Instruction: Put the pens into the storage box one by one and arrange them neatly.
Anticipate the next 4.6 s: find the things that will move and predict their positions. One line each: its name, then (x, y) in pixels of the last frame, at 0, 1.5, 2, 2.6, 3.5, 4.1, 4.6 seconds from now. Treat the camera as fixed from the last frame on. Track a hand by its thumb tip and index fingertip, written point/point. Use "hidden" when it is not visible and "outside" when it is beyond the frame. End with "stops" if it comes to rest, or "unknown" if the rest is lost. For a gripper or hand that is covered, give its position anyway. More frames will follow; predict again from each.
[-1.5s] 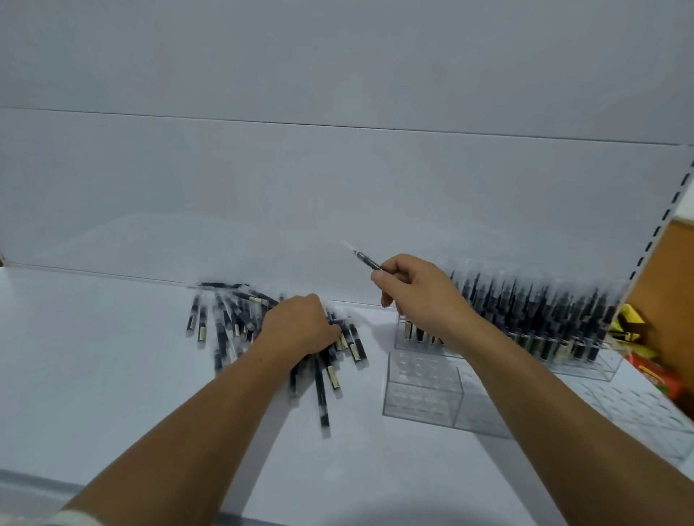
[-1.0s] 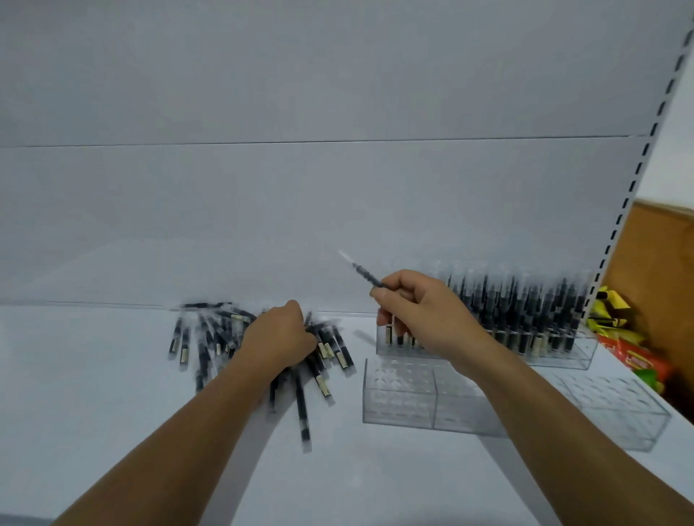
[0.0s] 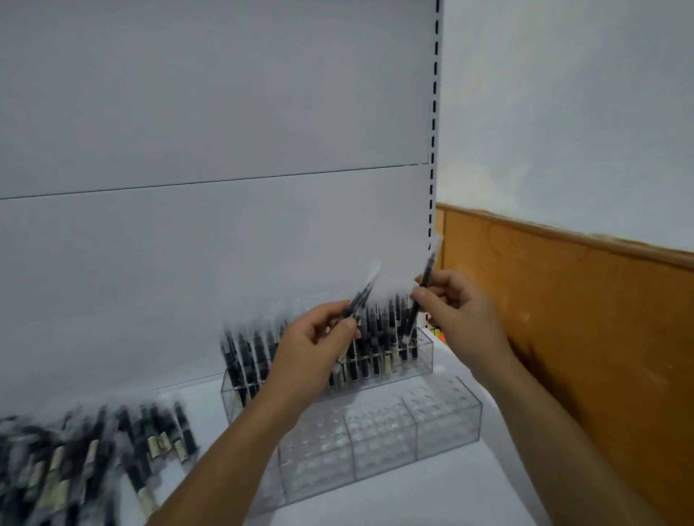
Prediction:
black pen with clear cap: (421, 291) (402, 333) hidden hidden hidden hidden hidden
black pen with clear cap: (355, 309) (367, 338) (372, 336) (419, 307) hidden hidden hidden
black pen with clear cap: (351, 307) (360, 334) (362, 335) (363, 337) (372, 335) (431, 298) (419, 327)
left hand: (351, 316)/(358, 300) (363, 340)/(370, 322) (366, 342)/(377, 324) (362, 346)/(372, 331) (369, 349)/(380, 335) (395, 373)/(388, 346) (399, 364)/(388, 345)
right hand: (413, 289)/(415, 280) (388, 334)/(401, 336) (376, 329)/(374, 333) (417, 299)/(420, 298) (377, 331)/(368, 324) (431, 285)/(430, 285) (411, 314)/(417, 317)

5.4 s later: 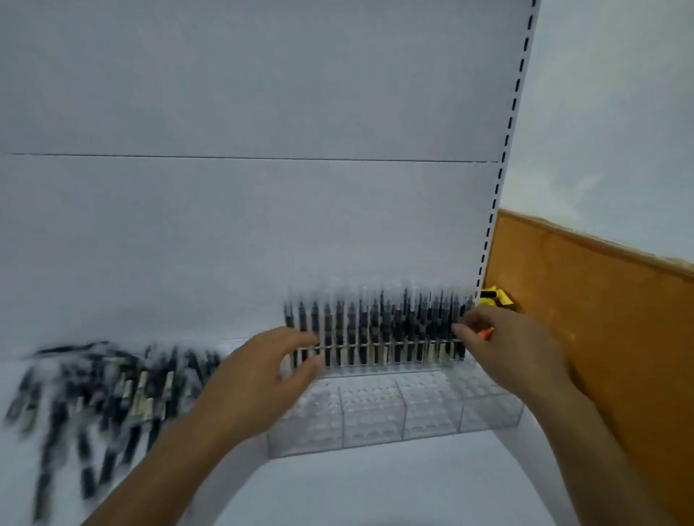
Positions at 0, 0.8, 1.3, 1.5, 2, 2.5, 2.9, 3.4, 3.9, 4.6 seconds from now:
black pen with clear cap: hidden (158, 488) (170, 503) (166, 499) (123, 479) (140, 454) (178, 430) (333, 305) (301, 322) (287, 351)
black pen with clear cap: hidden hidden hidden hidden (23, 484) (41, 460) (68, 365) (233, 345) (254, 378) (252, 373)
black pen with clear cap: hidden hidden hidden hidden hidden outside (33, 430) (212, 391) (233, 394) (233, 381)
left hand: (327, 352)/(326, 332) (90, 480)/(102, 430) (67, 453)/(36, 422) (61, 437)/(10, 420) (26, 478)/outside (40, 464)/(24, 458) (65, 377)/(67, 347) (228, 350)/(240, 335) (291, 419)/(269, 370) (294, 397)/(266, 342)
right hand: (454, 319)/(459, 318) outside outside outside outside/(129, 498) (162, 517)/(149, 492) (164, 509)/(166, 499) (315, 330)/(312, 334) (290, 338)/(286, 339) (275, 348)/(292, 358)

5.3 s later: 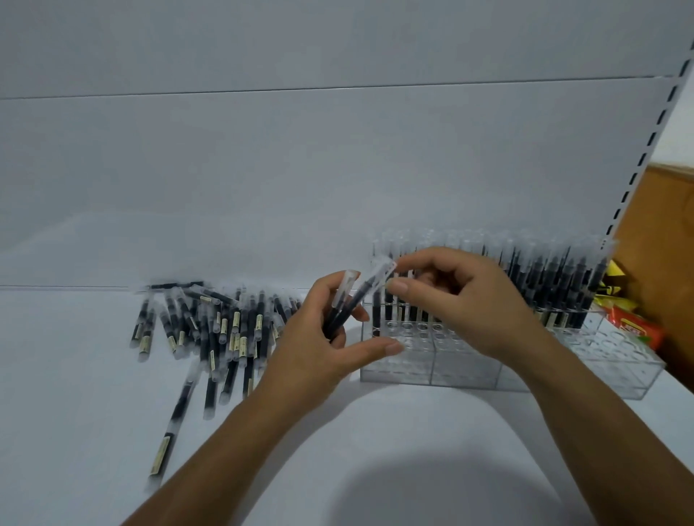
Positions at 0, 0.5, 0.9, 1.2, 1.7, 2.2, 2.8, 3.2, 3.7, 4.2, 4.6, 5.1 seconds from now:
black pen with clear cap: (356, 300) (441, 253) (405, 287) (395, 305) stops
black pen with clear cap: (332, 314) (340, 323) (344, 333) (342, 328) (358, 317) (442, 277) (409, 307) (408, 307) hidden hidden hidden hidden
black pen with clear cap: (175, 425) (175, 425) (175, 425) (175, 425) (175, 425) (175, 425) (175, 425) (175, 425) (173, 419) (160, 426) (127, 416) (163, 326)
black pen with clear cap: hidden hidden hidden hidden hidden hidden hidden hidden hidden (270, 378) (265, 382) (252, 379)
left hand: (400, 345)/(364, 278) (408, 359)/(360, 275) (406, 360)/(366, 286) (404, 363)/(361, 279) (425, 357)/(370, 248) (409, 362)/(371, 285) (405, 353)/(380, 310) (378, 339)/(350, 290) (199, 396)/(181, 360) (150, 421)/(164, 377) (132, 417)/(141, 406) (189, 334)/(166, 336)
right hand: (395, 283)/(390, 272) (471, 219)/(465, 231) (407, 258)/(412, 261) (387, 296)/(400, 296) (378, 313)/(371, 298) (466, 225)/(472, 231) (402, 278)/(416, 280) (403, 284)/(421, 287) (232, 403)/(235, 362) (262, 391)/(262, 373) (267, 392)/(252, 395) (244, 380)/(240, 385)

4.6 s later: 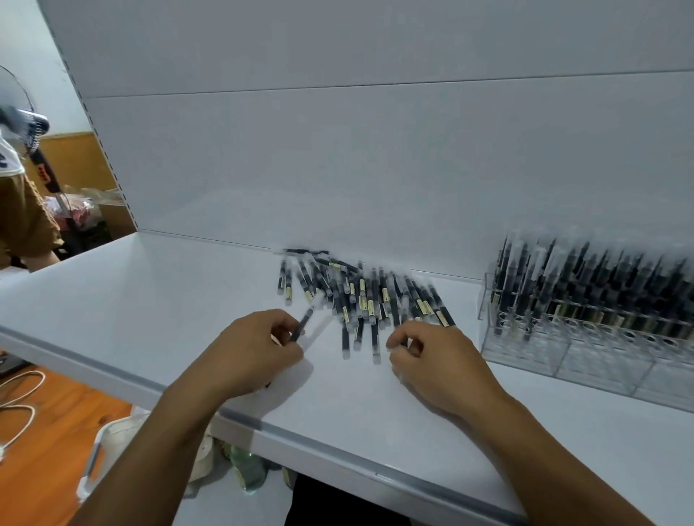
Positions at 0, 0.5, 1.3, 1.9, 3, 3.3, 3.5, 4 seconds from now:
black pen with clear cap: (292, 339) (308, 280) (349, 280) (491, 283) (511, 314) (522, 318) stops
black pen with clear cap: (402, 336) (398, 330) (416, 290) (611, 264) (576, 295) stops
black pen with clear cap: hidden hidden (358, 263) (511, 256) (552, 289) (578, 280) (635, 258) (591, 298)
left hand: (297, 341)/(303, 334) (326, 290)/(309, 288) (361, 275)/(371, 272) (504, 286)/(509, 280) (526, 326)/(533, 322) (535, 324)/(548, 329) (529, 320)/(547, 319) (533, 321)/(547, 322)
right hand: (399, 346)/(385, 346) (386, 330)/(384, 333) (407, 302)/(410, 306) (603, 268)/(600, 268) (579, 304)/(569, 296) (576, 287)/(570, 294) (637, 252)/(632, 260) (585, 289)/(597, 293)

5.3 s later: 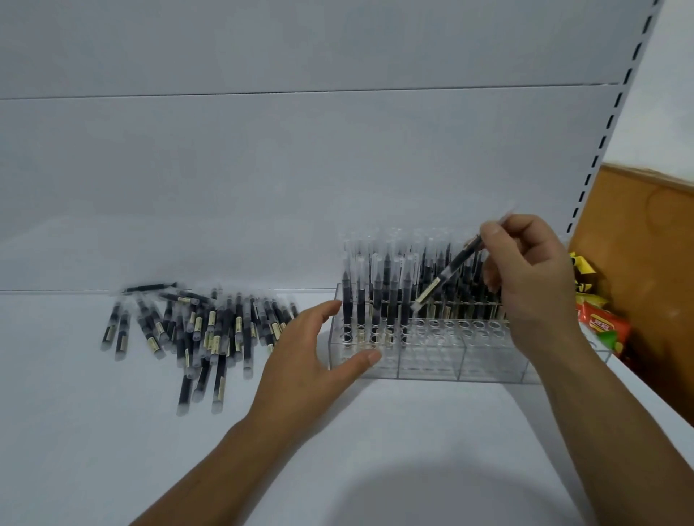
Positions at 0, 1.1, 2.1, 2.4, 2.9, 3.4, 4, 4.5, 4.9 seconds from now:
black pen with clear cap: (458, 261) (417, 300) hidden hidden hidden hidden hidden hidden hidden
black pen with clear cap: hidden hidden hidden (231, 354) (228, 344) (246, 334) (243, 318) (467, 272) (461, 262)
black pen with clear cap: hidden hidden hidden hidden hidden hidden (222, 286) (385, 278) (413, 297)
black pen with clear cap: hidden hidden hidden hidden hidden hidden (204, 302) (363, 298) (392, 312)
left hand: (379, 354)/(344, 295) (368, 350)/(330, 295) (181, 352)/(194, 337) (209, 360)/(213, 325) (215, 339)/(197, 320) (202, 327)/(198, 328) (209, 309)/(223, 295) (367, 317)/(371, 294) (393, 340)/(398, 318)
right hand: (485, 225)/(488, 234) (410, 287)/(422, 289) (196, 383)/(204, 347) (220, 364)/(211, 362) (237, 355)/(227, 350) (248, 330)/(234, 329) (228, 311)/(231, 313) (461, 272)/(469, 257) (454, 264)/(463, 257)

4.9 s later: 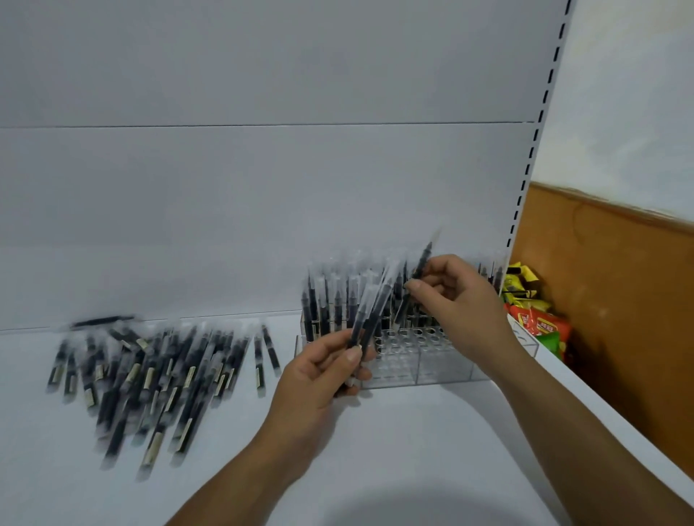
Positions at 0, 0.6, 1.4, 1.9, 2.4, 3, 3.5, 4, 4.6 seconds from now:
black pen with clear cap: (415, 280) (397, 305) hidden hidden hidden hidden hidden hidden hidden
black pen with clear cap: (374, 314) (379, 314) (378, 313) (431, 272) (407, 314) hidden hidden hidden hidden
black pen with clear cap: (356, 330) (359, 335) (365, 338) (364, 337) (365, 337) (375, 343) (446, 281) (418, 313) (419, 315)
left hand: (358, 356)/(362, 335) (360, 356)/(364, 334) (364, 358)/(370, 337) (362, 358)/(369, 336) (364, 359)/(369, 339) (373, 369)/(380, 345) (377, 388)/(380, 350) (376, 393)/(378, 343) (341, 370)/(343, 329)
right hand: (409, 282)/(417, 275) (391, 295)/(397, 291) (379, 326)/(378, 320) (426, 267)/(432, 267) (401, 319)/(408, 316) (376, 340)/(387, 345) (449, 262)/(457, 264) (412, 303)/(423, 303) (415, 304)/(423, 310)

